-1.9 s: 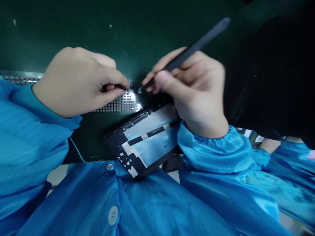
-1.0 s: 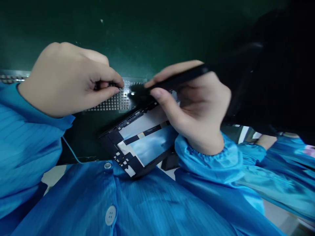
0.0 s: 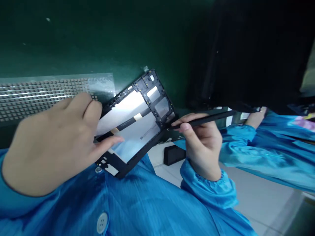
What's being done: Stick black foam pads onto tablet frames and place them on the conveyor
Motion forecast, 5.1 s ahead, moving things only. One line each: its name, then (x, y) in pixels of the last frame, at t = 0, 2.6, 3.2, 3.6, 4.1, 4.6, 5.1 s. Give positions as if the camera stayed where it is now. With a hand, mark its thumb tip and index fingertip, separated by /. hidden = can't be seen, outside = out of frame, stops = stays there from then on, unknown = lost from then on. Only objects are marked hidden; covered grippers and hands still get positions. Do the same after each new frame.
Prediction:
black tweezers: (202, 121) hidden (93, 67) (87, 66) (114, 138) (95, 78) (94, 72)
black tablet frame: hidden (129, 138) (118, 138) stops
right hand: (180, 123)/(181, 120) (143, 80)/(145, 63) (77, 95)/(83, 86) (75, 94)/(86, 86) (97, 140)/(90, 135) (76, 99)/(86, 92) (81, 95)/(88, 90)

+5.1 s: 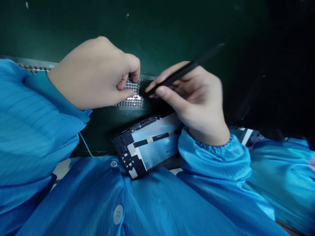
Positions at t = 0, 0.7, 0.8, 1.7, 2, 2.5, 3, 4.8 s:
black tweezers: (183, 71) (184, 145) (197, 136) (252, 107) (225, 117) (177, 82) (233, 76) (238, 156)
black tablet frame: (154, 140) (154, 140) (154, 140) (154, 140) (154, 140) (154, 140) (154, 140) (179, 137)
left hand: (127, 89)/(127, 82) (129, 92)/(128, 82) (128, 91)/(128, 83) (151, 89)/(130, 82) (139, 92)/(129, 81) (151, 82)/(131, 82) (152, 87)/(131, 82) (155, 155)/(149, 130)
right hand: (153, 90)/(158, 86) (150, 137)/(156, 133) (152, 128)/(158, 119) (203, 101)/(211, 98) (186, 113)/(194, 108) (148, 100)/(150, 93) (189, 88)/(191, 87) (212, 149)/(218, 147)

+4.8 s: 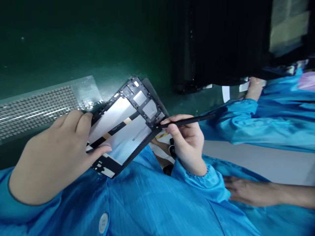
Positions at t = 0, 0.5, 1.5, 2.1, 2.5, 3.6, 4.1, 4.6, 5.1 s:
black tweezers: (187, 121) (183, 123) hidden outside (173, 55) (104, 123) (99, 131) (56, 68) (109, 121)
black tablet frame: hidden hidden hidden outside hidden (114, 136) stops
left hand: (105, 154)/(105, 131) (110, 147)/(92, 125) unknown
right hand: (167, 125)/(170, 120) (161, 126)/(164, 122) unknown

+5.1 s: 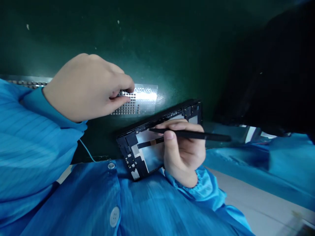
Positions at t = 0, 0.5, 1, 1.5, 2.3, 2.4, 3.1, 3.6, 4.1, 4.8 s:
black tweezers: (190, 134) (198, 102) (171, 68) (236, 119) (173, 74) (175, 70) (236, 121) (252, 99) (169, 78) (234, 158)
black tablet frame: (159, 140) (159, 140) (159, 140) (159, 140) (159, 140) (159, 140) (159, 140) (159, 140) (159, 140) (174, 141)
left hand: (126, 94)/(123, 93) (126, 93)/(123, 92) (126, 93)/(122, 92) (134, 92)/(125, 90) (132, 92)/(125, 93) (131, 92)/(126, 91) (139, 93)/(126, 87) (135, 96)/(127, 89) (121, 100)/(125, 90) (171, 158)/(148, 127)
right hand: (168, 129)/(173, 124) (152, 114)/(155, 105) (140, 92)/(144, 85) (203, 112)/(206, 110) (146, 93)/(145, 85) (144, 90)/(144, 84) (206, 115)/(208, 113) (189, 105)/(188, 100) (141, 94)/(141, 91) (216, 153)/(215, 153)

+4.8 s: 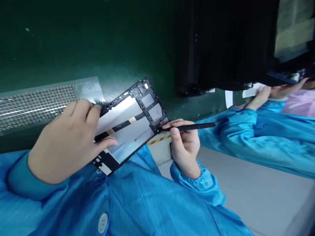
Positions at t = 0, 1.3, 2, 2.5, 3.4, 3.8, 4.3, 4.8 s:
black tweezers: (187, 127) hidden (28, 14) (138, 60) (96, 101) (101, 135) (72, 76) (86, 82)
black tablet frame: (126, 127) hidden outside outside hidden hidden hidden hidden
black tablet frame: hidden hidden outside (114, 137) stops
left hand: (120, 144)/(105, 121) (8, 31)/(4, 17) outside (66, 97)/(75, 92) (65, 97)/(74, 94) (65, 96)/(73, 93) (66, 97)/(75, 98) (65, 95)/(74, 97)

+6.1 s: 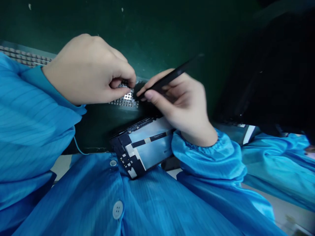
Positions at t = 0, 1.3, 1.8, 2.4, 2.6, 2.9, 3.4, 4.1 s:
black tweezers: (170, 77) (164, 82) (234, 96) (227, 102) (163, 92) (163, 94) (246, 151) (234, 159)
black tablet frame: (150, 140) (150, 140) (150, 140) (150, 140) (150, 140) (150, 140) (162, 136) (162, 134)
left hand: (133, 82)/(126, 86) (137, 81)/(127, 85) (138, 84)/(127, 85) (138, 84)/(127, 84) (139, 87)/(126, 85) (138, 86)/(127, 86) (156, 148)/(152, 121) (159, 152)/(141, 117)
right hand: (147, 92)/(150, 91) (140, 100)/(138, 93) (192, 98)/(190, 96) (170, 108)/(173, 102) (140, 107)/(138, 102) (138, 104)/(136, 103) (215, 145)/(218, 143) (211, 151)/(215, 150)

